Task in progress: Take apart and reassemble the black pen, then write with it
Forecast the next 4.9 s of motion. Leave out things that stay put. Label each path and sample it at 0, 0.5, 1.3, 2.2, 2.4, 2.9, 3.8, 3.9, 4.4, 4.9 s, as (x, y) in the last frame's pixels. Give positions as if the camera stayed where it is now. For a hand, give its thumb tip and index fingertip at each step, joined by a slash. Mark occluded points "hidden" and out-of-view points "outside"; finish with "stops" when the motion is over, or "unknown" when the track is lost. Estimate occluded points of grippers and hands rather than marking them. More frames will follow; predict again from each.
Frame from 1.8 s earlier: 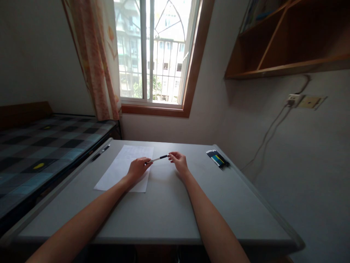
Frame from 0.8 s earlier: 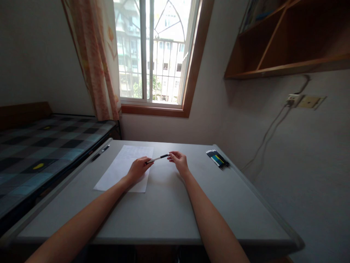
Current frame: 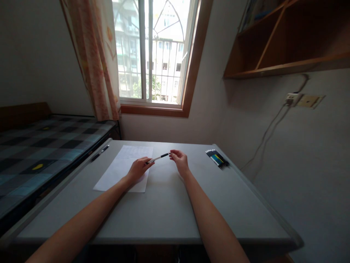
right hand: (171, 153)/(171, 152) (169, 154)/(169, 152) (169, 155)/(171, 163) (169, 154)/(168, 155) (168, 155)/(168, 158) (170, 153)/(168, 158) (168, 156)/(167, 157) (168, 156)/(168, 158) (168, 157)/(167, 160) (168, 156)/(167, 155)

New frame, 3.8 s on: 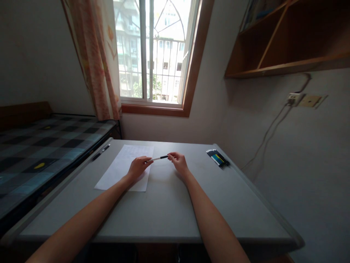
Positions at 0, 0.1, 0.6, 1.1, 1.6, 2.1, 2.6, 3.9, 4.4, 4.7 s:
black pen with clear barrel: (158, 159) (159, 159) (158, 159) (158, 159) (158, 159) (161, 156) (162, 154) (163, 155) stops
left hand: (153, 162)/(153, 161) (153, 162)/(154, 162) (152, 162)/(153, 161) (152, 162)/(153, 162) (152, 163)/(153, 162) (152, 160)/(151, 157) (149, 156)/(148, 155) (156, 166)/(158, 166) stops
right hand: (169, 155)/(168, 156) (168, 156)/(168, 158) (168, 156)/(168, 159) (169, 155)/(168, 155) (168, 157)/(169, 161) (171, 153)/(171, 155) (172, 153)/(172, 153) (159, 167)/(161, 155) (159, 167)/(161, 158) (159, 168)/(162, 155)

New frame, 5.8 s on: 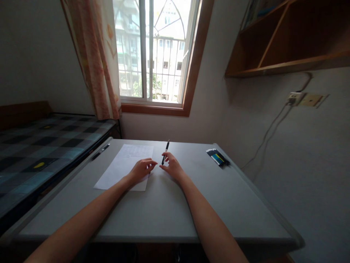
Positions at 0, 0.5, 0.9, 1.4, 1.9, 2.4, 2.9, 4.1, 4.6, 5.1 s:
black pen with clear barrel: (166, 153) (166, 153) (165, 154) (165, 154) (164, 154) (165, 154) (165, 154) (171, 154) (169, 156) (175, 156)
white sheet of paper: (126, 164) (126, 164) (126, 164) (126, 164) (126, 164) (126, 164) (126, 164) (127, 165) (145, 166) (162, 169)
left hand: (155, 166)/(158, 165) (155, 166)/(158, 165) (155, 166)/(158, 165) (155, 166)/(158, 166) (155, 166)/(159, 166) (155, 166)/(158, 166) (155, 166)/(159, 166) (134, 156)/(128, 157) (143, 160)/(139, 159) (149, 166)/(150, 158)
right hand: (161, 167)/(162, 157) (160, 167)/(162, 155) (160, 167)/(162, 157) (159, 168)/(162, 156) (160, 167)/(162, 157) (160, 167)/(162, 157) (160, 168)/(161, 156) (169, 155)/(167, 152) (167, 161)/(166, 155) (174, 159)/(172, 156)

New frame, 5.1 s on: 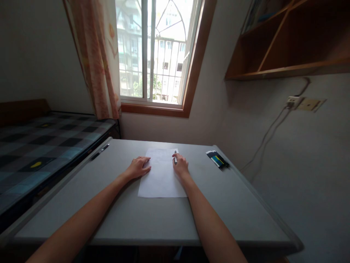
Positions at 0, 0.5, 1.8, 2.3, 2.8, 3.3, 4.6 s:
white sheet of paper: (162, 170) (166, 174) (168, 176) stops
right hand: (175, 160)/(173, 157) (178, 152)/(174, 155) (169, 159)/(168, 161) (171, 161)/(170, 164) stops

